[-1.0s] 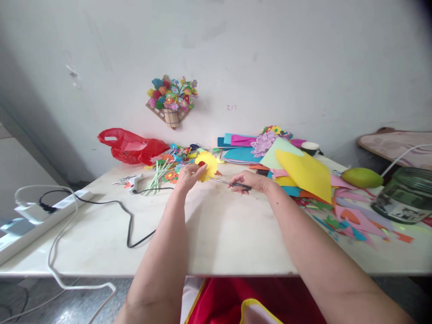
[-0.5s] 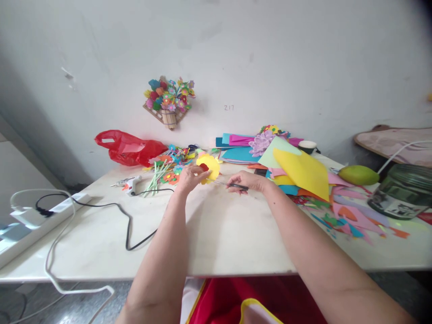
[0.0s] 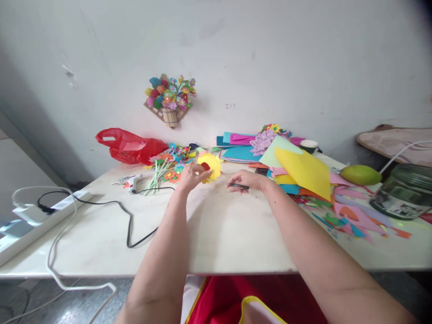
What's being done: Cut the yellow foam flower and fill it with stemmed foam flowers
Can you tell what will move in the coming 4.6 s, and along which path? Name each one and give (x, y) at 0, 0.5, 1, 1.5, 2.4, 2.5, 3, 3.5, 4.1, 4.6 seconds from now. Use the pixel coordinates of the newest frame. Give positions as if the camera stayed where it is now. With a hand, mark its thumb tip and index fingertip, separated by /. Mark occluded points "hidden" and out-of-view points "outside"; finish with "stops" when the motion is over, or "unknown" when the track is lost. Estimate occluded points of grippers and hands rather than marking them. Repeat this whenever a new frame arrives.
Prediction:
yellow foam flower with red center: (209, 167) (211, 168) (211, 168) (210, 166) (206, 164) (205, 164) (200, 161) (203, 163) (212, 169) (207, 166)
black-handled scissors: (233, 184) (233, 185) (233, 186) (233, 184) (231, 182) (230, 182) (232, 182) (231, 168) (226, 166) (226, 167)
left hand: (211, 171)/(206, 177) (213, 172)/(207, 177) (213, 172)/(209, 176) (212, 171)/(208, 176) (208, 166)/(205, 173) (207, 166)/(204, 173) (202, 162)/(201, 169) (208, 164)/(205, 171) (219, 166)/(217, 173) (214, 163)/(211, 169)
right hand: (227, 191)/(226, 190) (228, 192)/(226, 190) (229, 191)/(226, 191) (228, 191)/(225, 190) (226, 188)/(224, 186) (226, 188)/(224, 186) (229, 188)/(228, 187) (223, 173)/(226, 166) (222, 172)/(223, 165) (220, 173)/(223, 168)

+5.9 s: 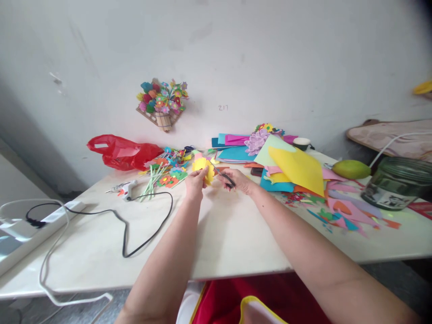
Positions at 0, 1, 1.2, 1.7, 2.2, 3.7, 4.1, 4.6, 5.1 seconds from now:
left hand: (210, 167)/(206, 175) (208, 165)/(205, 175) (207, 166)/(205, 175) (207, 166)/(205, 173) (206, 167)/(206, 172) (209, 168)/(204, 176) (209, 166)/(206, 172) (209, 165)/(207, 174) (204, 166)/(198, 164)
right hand: (216, 177)/(223, 181) (217, 179)/(217, 180) (218, 180)/(217, 180) (218, 181)/(217, 181) (219, 181)/(218, 182) (219, 179)/(216, 178) stops

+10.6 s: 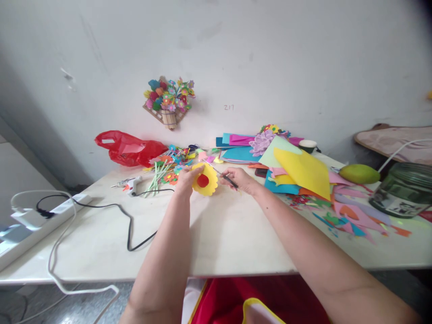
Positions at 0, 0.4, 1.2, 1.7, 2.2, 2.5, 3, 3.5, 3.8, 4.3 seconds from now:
yellow foam flower with red center: (205, 179) (206, 179) (215, 181) (208, 178) (206, 180) stops
black-handled scissors: (225, 177) (227, 173) (229, 167) (225, 171) (229, 175) stops
left hand: (205, 167)/(203, 170) (206, 167)/(204, 170) (213, 173)/(210, 175) (209, 169)/(208, 170) (208, 170)/(207, 172) (208, 171)/(206, 173) stops
right hand: (218, 183)/(220, 179) (222, 178)/(224, 177) (224, 172)/(227, 165) (220, 178)/(223, 170) (225, 178)/(223, 179) (229, 181)/(225, 181) (226, 183)/(225, 183) stops

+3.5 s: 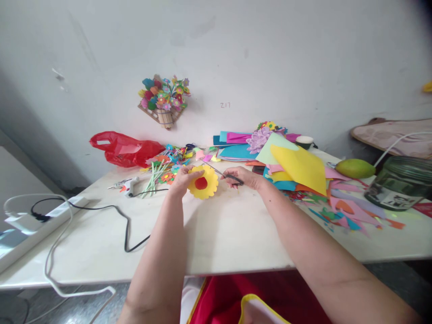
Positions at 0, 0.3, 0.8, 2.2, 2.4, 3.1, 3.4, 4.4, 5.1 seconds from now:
left hand: (204, 172)/(201, 174) (204, 172)/(201, 174) (203, 172)/(199, 174) (201, 176)/(198, 172) (201, 175)/(197, 171) (198, 172)/(193, 167) (198, 171)/(193, 167) (197, 173)/(194, 169) (205, 173)/(200, 177)

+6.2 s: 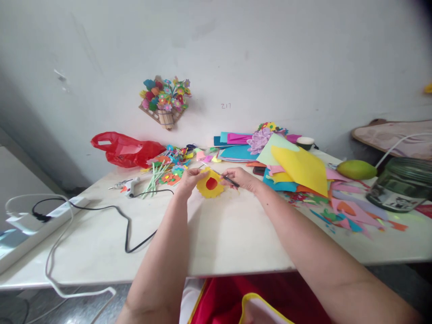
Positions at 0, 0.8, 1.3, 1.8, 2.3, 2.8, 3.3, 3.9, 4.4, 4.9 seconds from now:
black-handled scissors: (223, 176) (222, 176) (222, 176) (224, 176) (224, 176) (225, 176) (226, 175) (224, 169) (229, 168) (226, 171)
right hand: (219, 184)/(221, 180) (219, 185)/(218, 171) (219, 184)/(218, 173) (218, 183)/(218, 173) (218, 184)/(218, 175) (219, 184)/(219, 175) (221, 182)/(222, 176) (220, 177)/(220, 168) (223, 174)/(224, 166) (222, 176)/(223, 176)

